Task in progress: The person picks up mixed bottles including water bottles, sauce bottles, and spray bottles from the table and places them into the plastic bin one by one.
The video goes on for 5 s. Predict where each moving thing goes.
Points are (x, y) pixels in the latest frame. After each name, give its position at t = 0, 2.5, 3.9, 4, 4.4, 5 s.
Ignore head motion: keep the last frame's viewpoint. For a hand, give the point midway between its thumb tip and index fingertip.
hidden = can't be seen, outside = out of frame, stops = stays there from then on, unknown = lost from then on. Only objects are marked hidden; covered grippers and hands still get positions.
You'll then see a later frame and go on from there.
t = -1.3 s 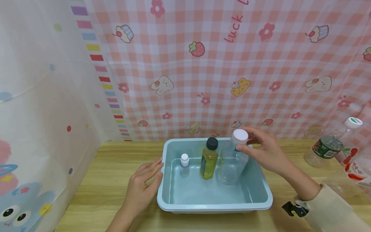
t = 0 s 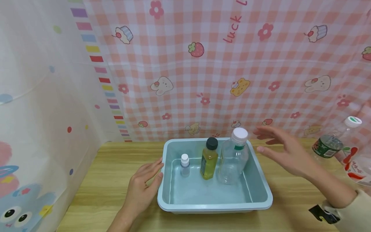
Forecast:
water bottle with red and white label: (355, 171) (355, 171) hidden hidden (334, 168) (325, 159)

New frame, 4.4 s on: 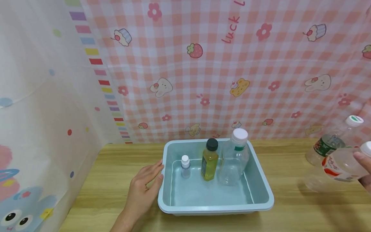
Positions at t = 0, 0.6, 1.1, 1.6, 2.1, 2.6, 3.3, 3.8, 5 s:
water bottle with red and white label: (336, 168) (327, 159) (321, 149) (310, 150) (296, 152) (271, 158) (228, 165) (205, 170) (190, 178)
right hand: (342, 145) (339, 136) (335, 127) unknown

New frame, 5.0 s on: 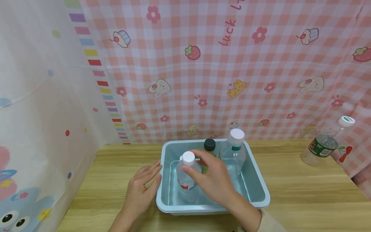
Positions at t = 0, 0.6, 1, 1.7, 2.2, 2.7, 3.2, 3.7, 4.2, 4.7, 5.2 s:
right hand: (183, 160) (183, 160) (185, 162) (198, 159) (219, 161) (252, 156) (274, 148) (291, 139) (314, 129) (324, 118) (332, 120)

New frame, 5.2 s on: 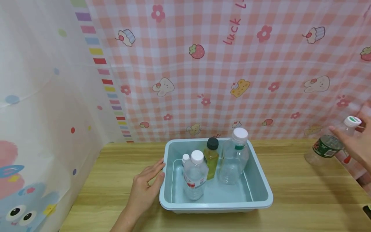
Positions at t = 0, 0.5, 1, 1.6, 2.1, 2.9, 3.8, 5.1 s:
water bottle with dark green label: (329, 144) (329, 143) (326, 142) (311, 144) hidden hidden (290, 153) (231, 172)
right hand: (338, 120) (339, 123) (336, 120) (333, 122) (331, 125) (328, 119) (309, 123) (233, 154)

